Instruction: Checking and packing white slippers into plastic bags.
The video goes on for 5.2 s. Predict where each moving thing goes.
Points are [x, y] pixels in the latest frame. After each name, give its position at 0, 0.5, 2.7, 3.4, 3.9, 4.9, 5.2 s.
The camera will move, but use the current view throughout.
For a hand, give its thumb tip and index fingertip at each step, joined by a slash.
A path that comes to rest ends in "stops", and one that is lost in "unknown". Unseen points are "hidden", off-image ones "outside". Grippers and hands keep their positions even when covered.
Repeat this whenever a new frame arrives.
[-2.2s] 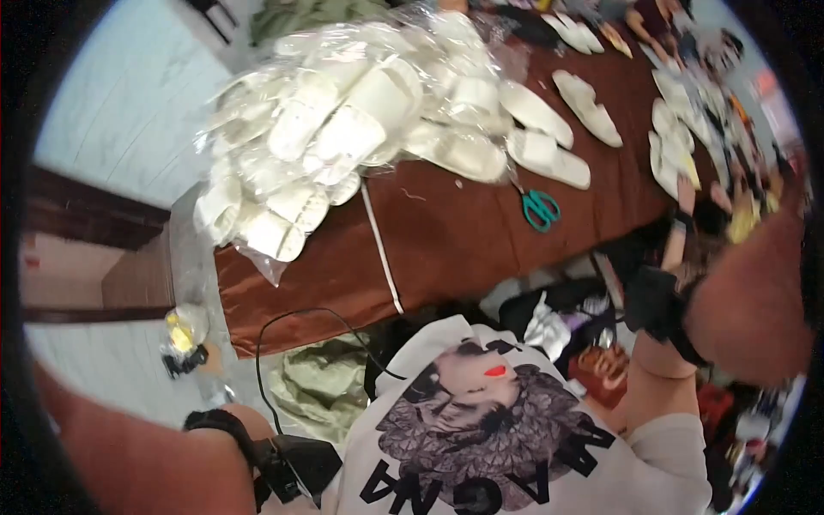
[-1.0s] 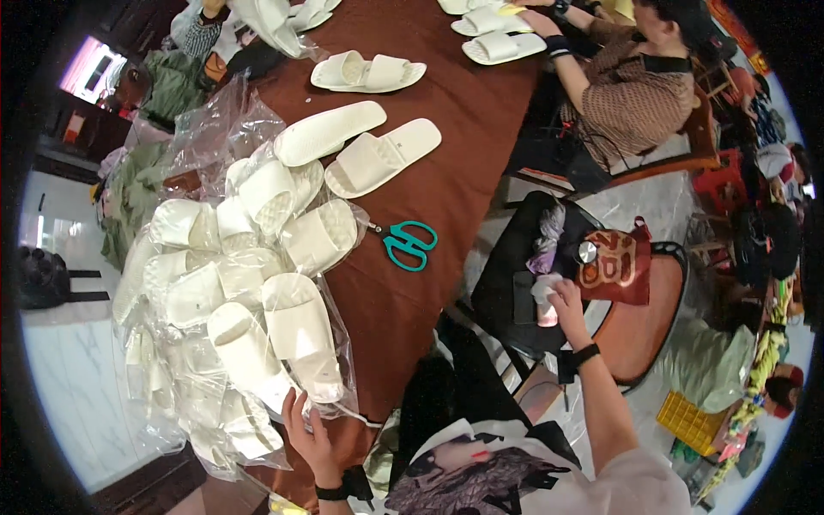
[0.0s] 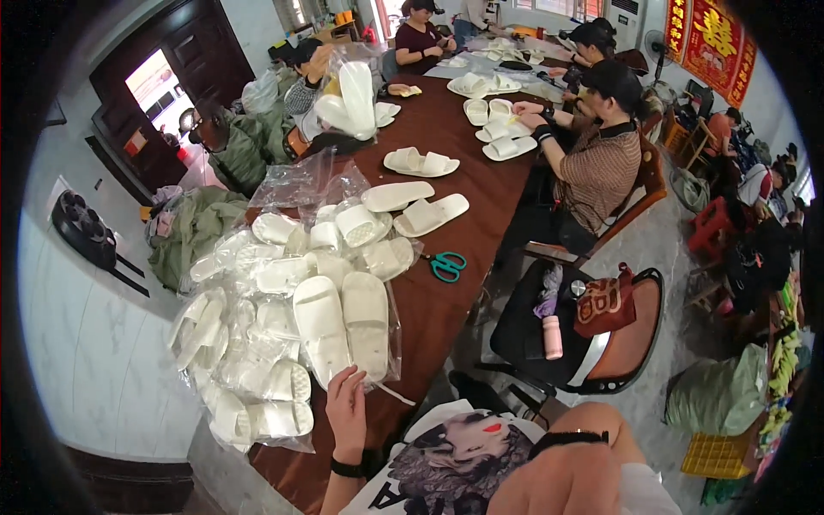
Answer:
white cloth: hidden hidden hidden [569, 343] [567, 325] stops
small wooden stool: [551, 412] [551, 412] [551, 412] [551, 412] [548, 436] hidden hidden
left hand: [359, 386]/[361, 375] [296, 408]/[221, 348] [63, 313]/[53, 223] [289, 265]/[278, 218] [367, 306]/[366, 303] [314, 337]/[312, 337] [323, 337]/[319, 337]
right hand: outside outside outside [586, 314]/[581, 303] [514, 441]/[516, 443] [503, 434]/[506, 436] [506, 424]/[508, 426]

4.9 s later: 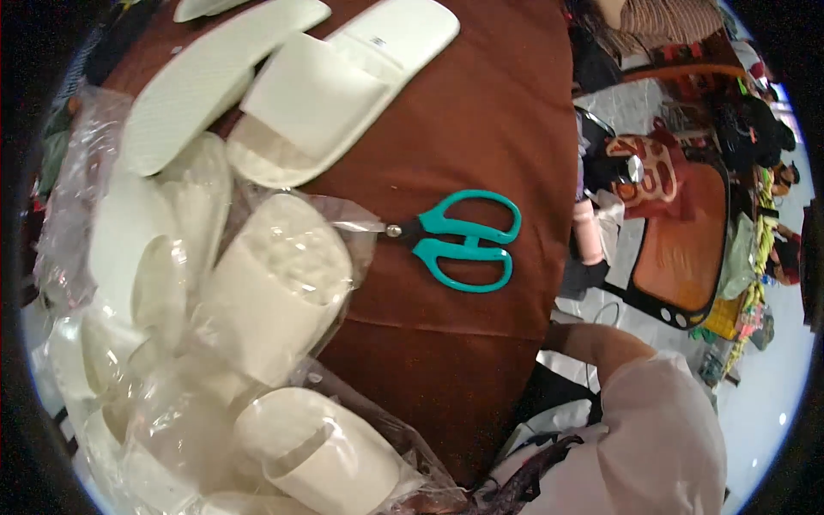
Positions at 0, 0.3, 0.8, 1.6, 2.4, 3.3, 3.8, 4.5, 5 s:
pair of white slippers: [309, 457] [309, 457] [309, 457] [309, 457] [415, 407] [458, 397] [445, 438] [404, 438] [399, 428]
clear plastic bag: [328, 451] [328, 451] [328, 451] [328, 451] [423, 404] [466, 387] [445, 435] [398, 431] [399, 426]
left hand: outside outside outside/[355, 510] [425, 478]/[380, 502] [347, 498]/[325, 490] [393, 481]/[378, 477] outside [415, 494]/[377, 498] [419, 485]/[381, 490]
right hand: [525, 343]/[529, 343] [525, 329]/[527, 329] [559, 242]/[557, 240] [585, 216]/[567, 212] [426, 384]/[381, 440] [547, 249]/[543, 240] [513, 287]/[500, 281] [477, 383]/[470, 373] [446, 393]/[414, 366]

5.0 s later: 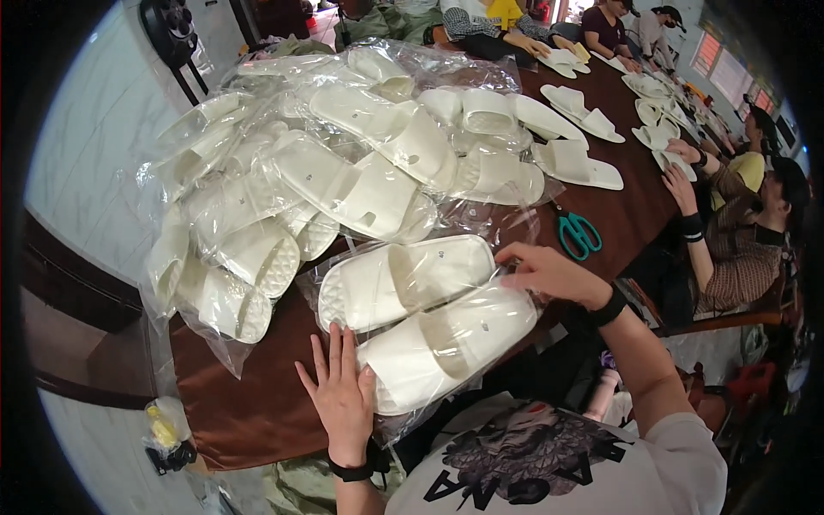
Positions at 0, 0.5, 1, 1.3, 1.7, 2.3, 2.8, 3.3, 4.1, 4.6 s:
pair of white slippers: [427, 313] [426, 309] [454, 294] [446, 301] [451, 297] [477, 292] [541, 253] [532, 266] [541, 272] [611, 200]
clear plastic bag: [427, 313] [422, 315] [443, 304] [436, 313] [439, 315] [452, 310] [469, 305] [439, 300] [435, 309] [440, 295]
left hand: [363, 370]/[343, 332] [369, 372]/[346, 333] [380, 366]/[351, 332] [393, 403]/[351, 373] [396, 426]/[395, 418] [363, 342]/[339, 302] [366, 342]/[344, 300] [405, 383]/[377, 334] [360, 319]/[340, 278] [362, 316]/[332, 278]
right hand: [509, 288]/[505, 267] [499, 281]/[487, 257] [513, 259]/[504, 243] [517, 271]/[507, 243] [514, 255]/[504, 240] [538, 245]/[529, 238] [596, 207]/[588, 203] [590, 225]/[585, 222] [587, 215]/[587, 217] [664, 154]/[664, 157]

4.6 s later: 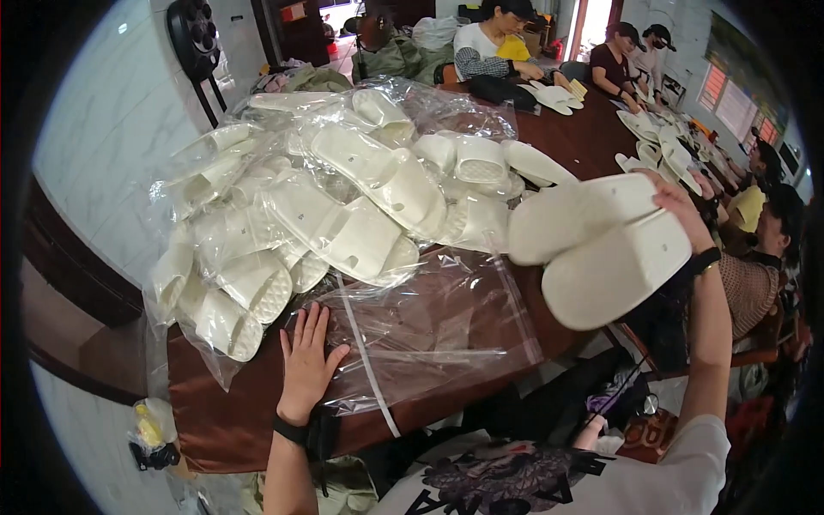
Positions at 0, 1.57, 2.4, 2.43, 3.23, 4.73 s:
pair of white slippers: [600, 247] [607, 176] stops
clear plastic bag: [425, 335] [421, 326] [401, 384] stops
pair of white slippers: [360, 202] [354, 169] [423, 318] [430, 318] [436, 316] [391, 329]
clear plastic bag: [355, 202] [350, 167] [421, 320] [428, 320] [434, 315] [409, 327]
left hand: [348, 348]/[324, 310] [297, 210]/[291, 197] [305, 279]/[301, 252] [298, 283]/[292, 257] [342, 345]/[336, 326] [323, 356]/[315, 324]
right hand: [657, 199]/[657, 202] [476, 361]/[456, 331] [535, 331]/[532, 322] [541, 329]/[539, 320] [525, 280]/[529, 274] [506, 314]/[497, 312]

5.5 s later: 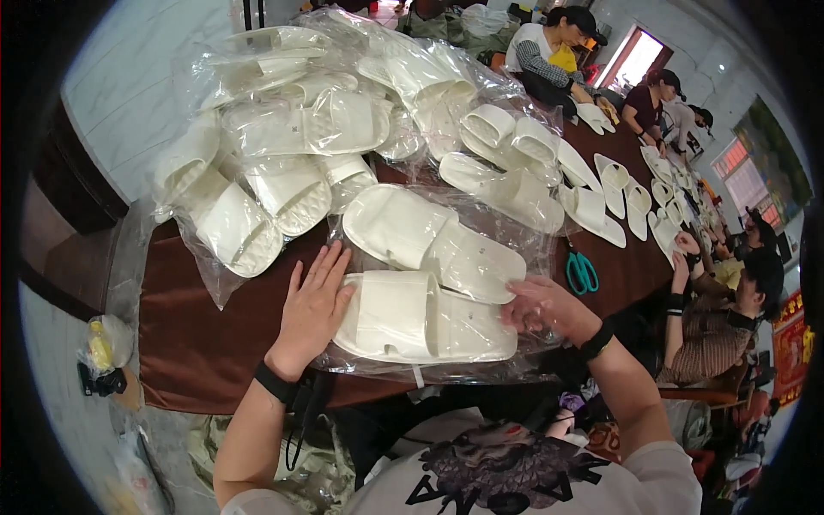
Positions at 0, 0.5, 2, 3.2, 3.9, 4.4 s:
pair of white slippers: [427, 281] [433, 291] [551, 289] [646, 226] stops
clear plastic bag: [438, 283] [441, 291] [467, 285] [449, 321] stops
pair of white slippers: [511, 136] [511, 136] [511, 136] [507, 143] [447, 265] [398, 282]
clear plastic bag: [511, 133] [511, 133] [511, 133] [507, 137] [454, 266] [425, 283]
right hand: [510, 282]/[500, 291] [492, 293]/[486, 309] [602, 278]/[590, 263] [537, 154]/[540, 142] [471, 317]/[472, 299] [529, 274]/[520, 274]

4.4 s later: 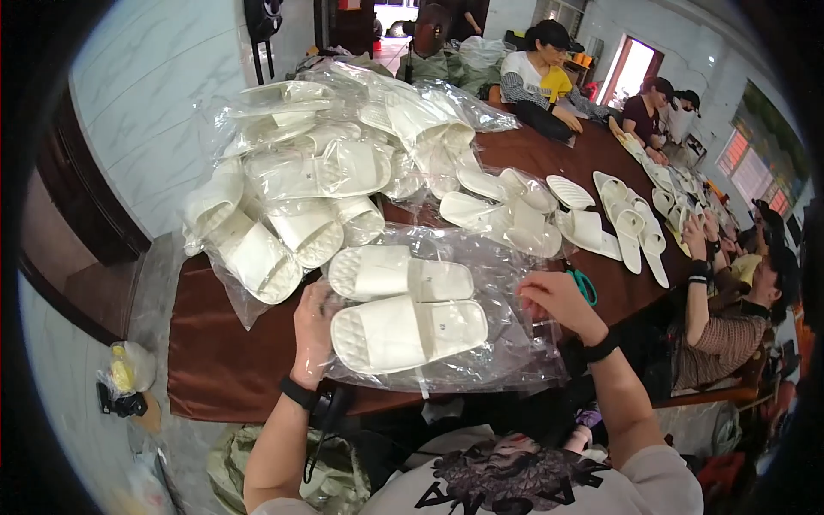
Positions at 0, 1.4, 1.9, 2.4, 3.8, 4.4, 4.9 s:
pair of white slippers: [407, 306] [431, 321] [436, 320] [438, 320] [528, 289] [486, 302] [598, 245]
clear plastic bag: [431, 306] [443, 315] [445, 315] [446, 316] [482, 303] [454, 318] [451, 310]
left hand: [341, 304]/[337, 284] [364, 314]/[358, 283] [363, 316]/[360, 282] [364, 319]/[363, 285] [362, 319]/[365, 289] [369, 302]/[375, 271] [347, 306]/[355, 280]
right hand: [526, 292]/[519, 293] [491, 301]/[494, 316] [491, 300]/[473, 297] [479, 320]/[467, 306] [574, 259]/[568, 268] [531, 281]/[523, 293] [634, 246]/[623, 251]

